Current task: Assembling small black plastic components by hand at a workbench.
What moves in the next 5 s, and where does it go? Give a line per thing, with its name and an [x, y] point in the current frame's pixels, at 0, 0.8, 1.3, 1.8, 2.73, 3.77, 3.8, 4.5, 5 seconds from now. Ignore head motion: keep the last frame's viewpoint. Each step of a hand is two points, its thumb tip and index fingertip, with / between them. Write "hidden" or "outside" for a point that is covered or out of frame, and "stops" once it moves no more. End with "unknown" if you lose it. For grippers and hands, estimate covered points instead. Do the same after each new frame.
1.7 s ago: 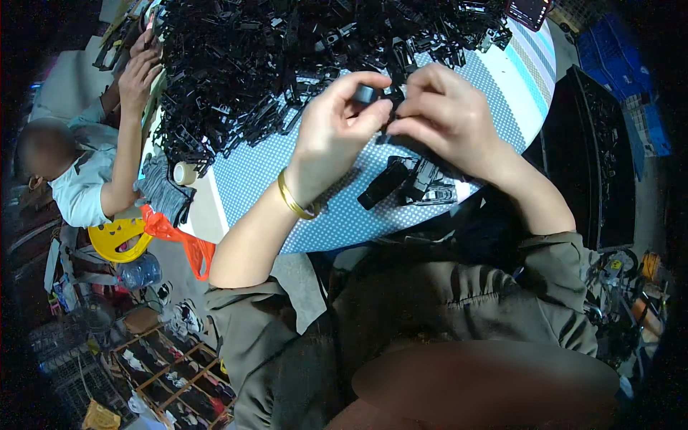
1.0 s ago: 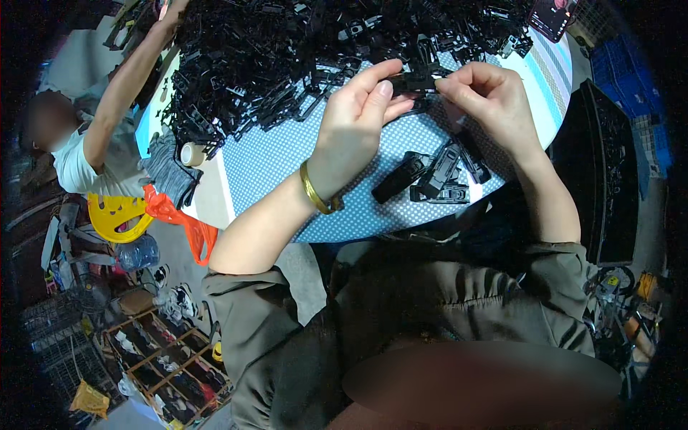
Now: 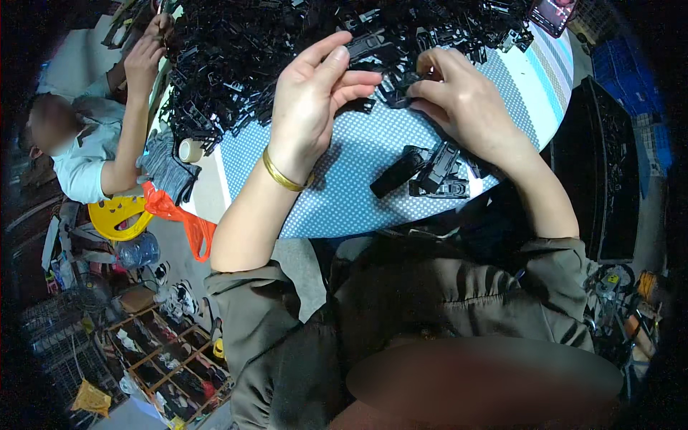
black plastic buckle lever: [365, 47] [422, 82] [404, 87] [424, 132] [416, 140] stops
black plastic buckle lever: hidden hidden hidden hidden [355, 34] [396, 74] [397, 74] [416, 75] [411, 81]
black plastic rectangular frame: [402, 90] [435, 80] hidden hidden hidden hidden hidden hidden hidden
small black plastic clip: hidden hidden hidden hidden [499, 41] [464, 53] [460, 55] [441, 70] hidden
left hand: [338, 49]/[347, 38] [389, 79]/[406, 69] [406, 92]/[400, 60] [378, 54]/[379, 40] [353, 39]/[348, 18] [402, 87]/[391, 64] [402, 87]/[392, 63] [410, 91]/[395, 65] [414, 85]/[400, 54]
right hand: [419, 107]/[422, 91] [433, 98]/[423, 63] [428, 102]/[418, 69] [442, 144]/[437, 126] [505, 46]/[493, 31] [472, 62]/[463, 50] [468, 62]/[458, 51] [452, 74]/[453, 73] [439, 90]/[453, 88]

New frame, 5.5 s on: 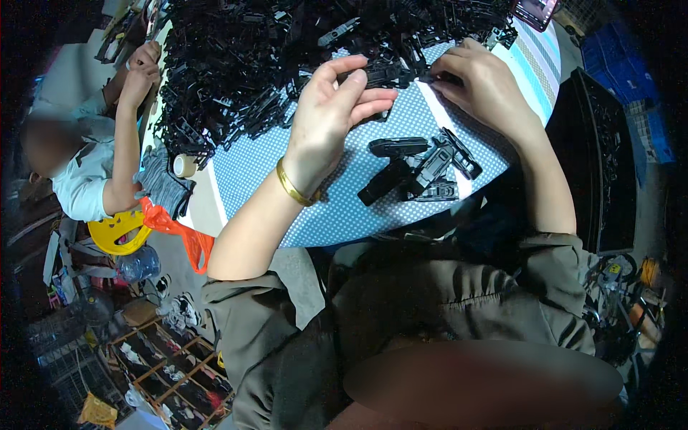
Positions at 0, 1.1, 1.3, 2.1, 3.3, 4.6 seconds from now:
black plastic buckle lever: [378, 73] [388, 89] [394, 95] [409, 130] stops
black plastic buckle lever: hidden hidden hidden hidden [382, 75] [357, 63]
black plastic rectangular frame: [434, 77] [404, 87] hidden hidden hidden hidden
left hand: [360, 73]/[362, 64] [383, 96]/[385, 66] [402, 108]/[396, 75] [338, 45]/[331, 22] [376, 85]/[380, 65] [327, 61]/[344, 53]
right hand: [442, 81]/[442, 69] [411, 91]/[415, 78] [408, 87]/[411, 64] [435, 137]/[433, 118] [416, 69]/[419, 69] [395, 94]/[388, 79]

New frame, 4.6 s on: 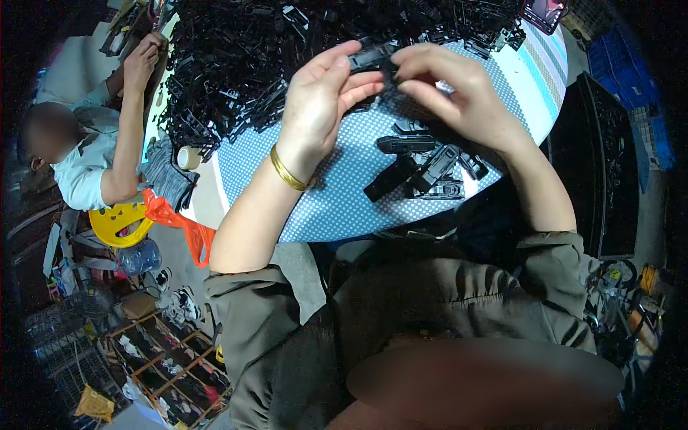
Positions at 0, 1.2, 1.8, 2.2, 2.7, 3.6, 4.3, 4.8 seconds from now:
black plastic buckle lever: [369, 58] [414, 82] [422, 129] stops
black plastic buckle lever: hidden hidden hidden [326, 39] [343, 49] [393, 65] [395, 76] [399, 80]
small black plastic clip: hidden hidden hidden [451, 45] [483, 47] [431, 61] [419, 74] hidden
left hand: [339, 55]/[356, 48] [399, 83]/[400, 57] [320, 53]/[314, 43] [316, 33]/[319, 21] [316, 38]/[339, 30] [367, 67]/[381, 56] unknown
right hand: [408, 90]/[401, 75] [426, 97]/[417, 83] [452, 49]/[440, 25] [459, 57]/[449, 32] [500, 51]/[484, 30] [439, 67]/[420, 40] [427, 85]/[422, 60] [422, 90]/[416, 65]

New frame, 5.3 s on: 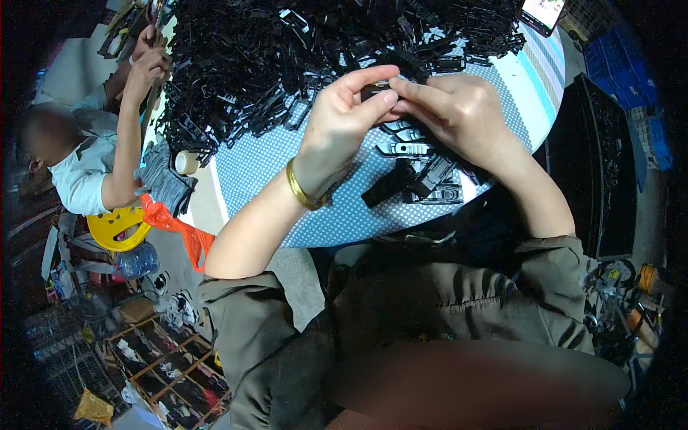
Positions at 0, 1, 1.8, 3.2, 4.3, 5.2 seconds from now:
black plastic buckle lever: [387, 88] [344, 54] [345, 54] [349, 66] [435, 143] [430, 152]
black plastic rectangular frame: hidden hidden [391, 36] [365, 67] hidden hidden
left hand: [391, 94]/[394, 73] [323, 54]/[328, 45] [322, 56]/[327, 45] [337, 67]/[340, 51] [417, 150]/[438, 128] [360, 73]/[349, 39]
right hand: [408, 106]/[399, 87] [400, 35]/[395, 18] [391, 43]/[388, 19] [376, 74]/[357, 51] outside [372, 61]/[367, 45]

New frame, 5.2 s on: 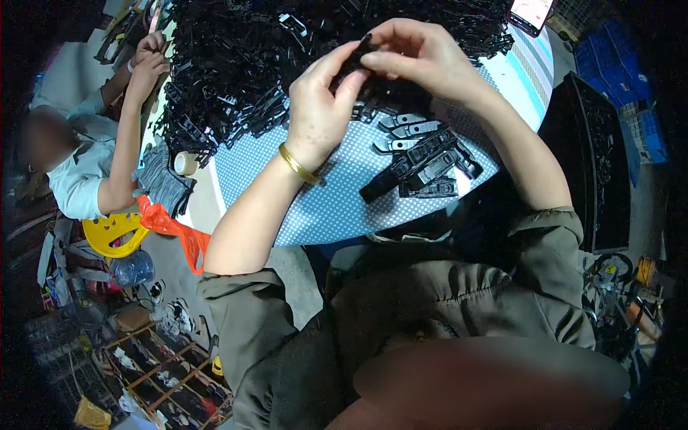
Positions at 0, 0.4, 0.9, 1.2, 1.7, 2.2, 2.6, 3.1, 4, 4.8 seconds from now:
black plastic buckle lever: [355, 59] [315, 45] [334, 47] [347, 51] [360, 60] [362, 65] [377, 72] [364, 76] [370, 69] [356, 61]
small black plastic clip: hidden hidden hidden hidden [433, 67] [434, 64] [433, 60] [380, 68] [386, 57] hidden
left hand: [358, 74]/[348, 42] [316, 49]/[326, 41] [321, 51]/[328, 36] [334, 56]/[340, 44] [345, 63]/[351, 54] [348, 68]/[352, 60] [355, 73]/[363, 65] [365, 81]/[367, 65] [368, 83]/[363, 55] [330, 60]/[338, 54]
right hand: [370, 62]/[365, 47] [454, 64]/[445, 45] [455, 47]/[441, 32] [458, 47]/[450, 35] [444, 66]/[435, 54] [449, 69]/[439, 58] [445, 56]/[427, 36] [402, 77]/[389, 64] [397, 65]/[387, 43] [396, 75]/[385, 49]

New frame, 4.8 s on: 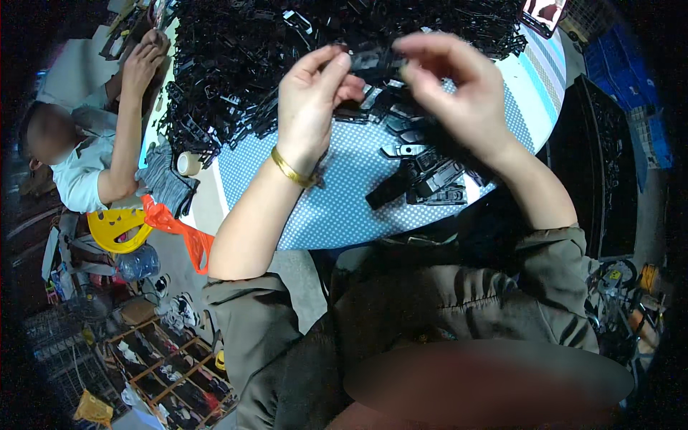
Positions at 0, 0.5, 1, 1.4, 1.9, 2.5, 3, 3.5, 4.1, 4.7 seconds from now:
black plastic buckle lever: [367, 59] [380, 69] [389, 69] [393, 68] [378, 74] [367, 58] [389, 73] [386, 69] [389, 73] [383, 71]
black plastic rectangular frame: hidden hidden hidden hidden hidden [424, 47] [413, 60] [433, 50] [401, 62] hidden
left hand: [339, 57]/[347, 51] [361, 72]/[367, 53] [363, 72]/[372, 56] [363, 73]/[372, 57] [368, 74]/[374, 57] [353, 62]/[359, 45] [375, 73]/[383, 58] [354, 67]/[367, 59] [372, 79]/[379, 63] [378, 82]/[374, 58]
right hand: [409, 75]/[398, 48] [410, 68]/[400, 48] [419, 65]/[409, 46] [426, 64]/[412, 44] [414, 75]/[404, 56] [440, 30]/[426, 27] [423, 64]/[407, 52] [443, 65]/[439, 44] [411, 71]/[404, 52] [410, 73]/[405, 56]

